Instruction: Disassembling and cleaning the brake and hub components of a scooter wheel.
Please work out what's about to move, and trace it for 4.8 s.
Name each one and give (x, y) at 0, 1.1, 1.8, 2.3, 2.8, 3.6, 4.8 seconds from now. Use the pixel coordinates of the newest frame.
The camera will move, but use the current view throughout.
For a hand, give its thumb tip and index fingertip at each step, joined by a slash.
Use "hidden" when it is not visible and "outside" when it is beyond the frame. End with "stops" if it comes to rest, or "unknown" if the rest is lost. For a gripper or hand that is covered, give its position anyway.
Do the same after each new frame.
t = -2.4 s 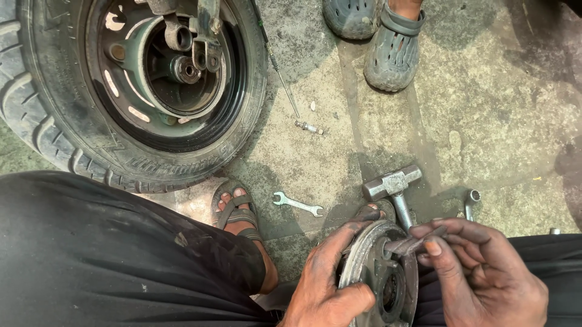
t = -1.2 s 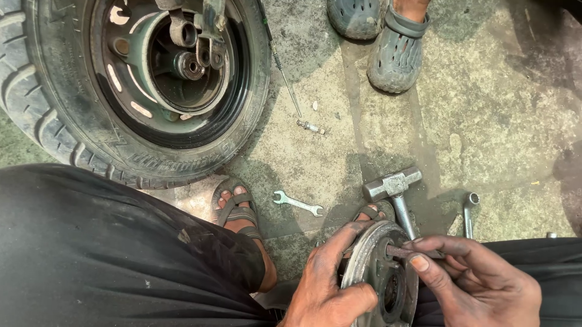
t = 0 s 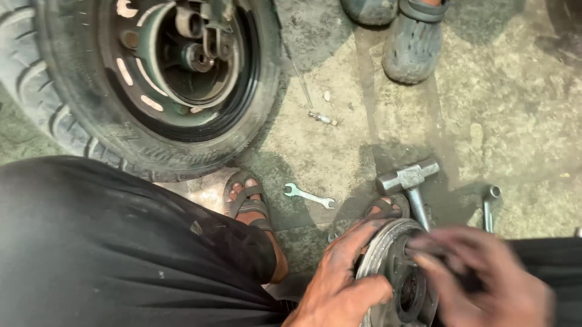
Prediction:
round metal brake backing plate: (398, 276) (387, 279) (393, 273) (386, 273) (389, 271) (391, 275) (390, 276)
dark rolled sandpaper strip: (432, 252) (406, 248) (412, 245) (416, 245) (425, 243) (413, 248) (413, 248)
left hand: (384, 288)/(394, 248) (364, 291)/(368, 259) (375, 283)/(383, 230) (373, 280)/(372, 222) (375, 289)/(377, 257) (381, 281)/(384, 229) (378, 289)/(381, 229)
right hand: (430, 257)/(443, 237) (409, 255)/(419, 240) (436, 256)/(426, 243) (425, 262)/(427, 252) (437, 260)/(431, 228) (423, 263)/(422, 236) (424, 260)/(416, 240)

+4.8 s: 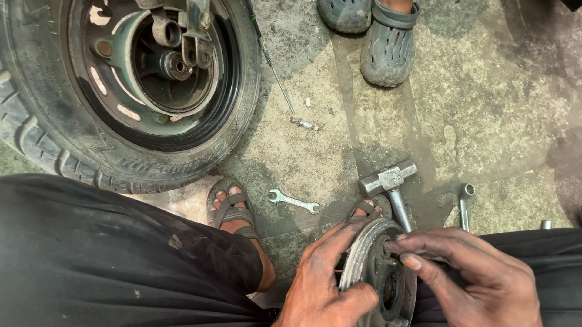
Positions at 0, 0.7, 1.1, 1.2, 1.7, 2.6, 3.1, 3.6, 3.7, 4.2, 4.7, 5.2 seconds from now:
dark rolled sandpaper strip: (403, 249) (405, 249) (403, 246) (402, 246) (403, 250) (399, 253) (415, 249) (400, 250) (399, 247) (400, 256) (406, 249) (401, 252)
left hand: (368, 290)/(372, 230) (372, 288)/(380, 236) (368, 286)/(372, 225) (368, 285)/(372, 228) (370, 302)/(371, 259) (362, 307)/(360, 292) (368, 303)/(363, 284) (366, 301)/(360, 274) (369, 303)/(359, 279) (364, 299)/(371, 251) (374, 306)/(368, 284) (368, 307)/(365, 294)
right hand: (413, 260)/(406, 241) (414, 257)/(409, 231) (408, 256)/(408, 238) (404, 257)/(404, 239) (402, 261)/(403, 244) (397, 261)/(403, 246) (436, 247)/(436, 232) (416, 254)/(424, 238) (417, 250)/(425, 233) (398, 260)/(396, 243) (401, 260)/(409, 238) (412, 260)/(422, 250)

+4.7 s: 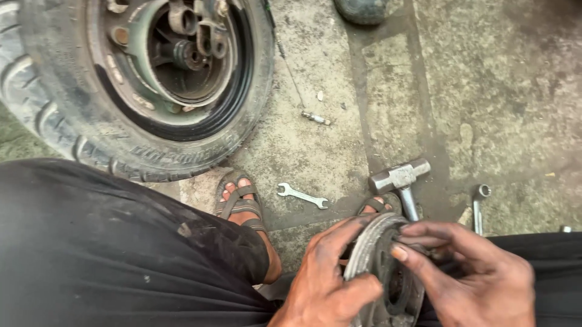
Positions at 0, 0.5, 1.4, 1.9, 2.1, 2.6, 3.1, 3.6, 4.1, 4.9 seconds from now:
left hand: (378, 299)/(372, 277) (372, 301)/(369, 287) (368, 296)/(370, 275) (372, 297)/(369, 286) (370, 300)/(368, 286) (365, 287)/(363, 250) (365, 282)/(371, 221) (367, 280)/(375, 221) (372, 286)/(373, 246) (371, 300)/(370, 281)
right hand: (406, 256)/(414, 234) (417, 256)/(427, 246) (412, 249)/(428, 244) (424, 250)/(442, 241) (424, 251)/(440, 240) (411, 251)/(421, 240) (409, 247)/(425, 233) (415, 245)/(428, 230) (411, 247)/(426, 230) (422, 245)/(435, 219)

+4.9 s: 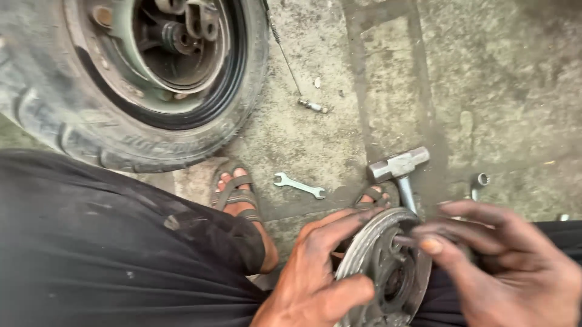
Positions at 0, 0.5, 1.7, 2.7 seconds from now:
left hand: (376, 293)/(376, 274) (373, 282)/(380, 235) (369, 272)/(377, 214) (372, 276)/(375, 213)
right hand: (430, 236)/(444, 210) (421, 241)/(433, 218) (416, 237)/(423, 218) (436, 237)/(445, 220)

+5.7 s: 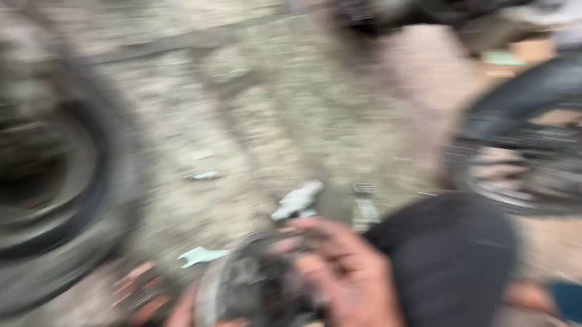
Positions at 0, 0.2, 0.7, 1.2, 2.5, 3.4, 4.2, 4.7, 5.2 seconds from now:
round metal brake backing plate: hidden (281, 291) (284, 304) (286, 304) (284, 302) (290, 310) (296, 305) (289, 305) (290, 310)
dark rolled sandpaper strip: (289, 247) (314, 247) (299, 267) (280, 265) (264, 277) (269, 282) (283, 282) (282, 283) (290, 286)
right hand: (300, 261)/(294, 227) (329, 249)/(320, 226) (297, 276)/(288, 252) (279, 281)/(269, 248) (274, 275)/(266, 254) (305, 297)/(274, 280) (300, 288)/(286, 270) (303, 286)/(288, 270) (323, 279)/(306, 267)

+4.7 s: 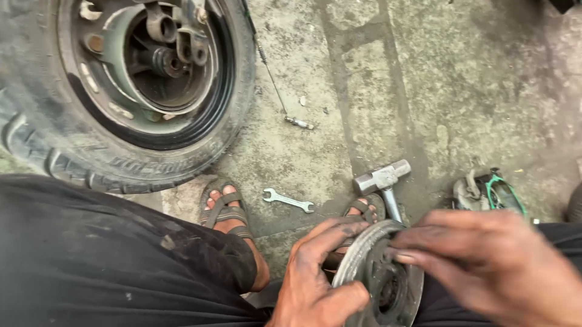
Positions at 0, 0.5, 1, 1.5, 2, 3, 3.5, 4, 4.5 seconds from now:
round metal brake backing plate: (379, 276) (379, 281) (318, 220) (311, 194) (313, 201) stops
dark rolled sandpaper strip: (394, 253) (401, 259) (418, 163) (464, 132) (490, 134) outside (490, 120) (455, 143) (522, 99)
small metal brake cam pin: (299, 123) (299, 123) (299, 123) (299, 123) (319, 134) hidden hidden hidden hidden
left hand: (359, 288)/(363, 230) (361, 286)/(364, 247) (325, 207)/(309, 162) (307, 167)/(300, 160) (293, 137)/(300, 132) (535, 174)/(472, 129) (532, 112)/(522, 19) (539, 133)/(512, 87) (567, 96)/(518, 84)
right hand: (418, 265)/(406, 243) (445, 268)/(425, 248) (428, 154)/(427, 143) (473, 116)/(467, 117) (477, 117)/(475, 127) outside (522, 135)/(509, 89) (490, 152)/(462, 113) (501, 144)/(509, 112)

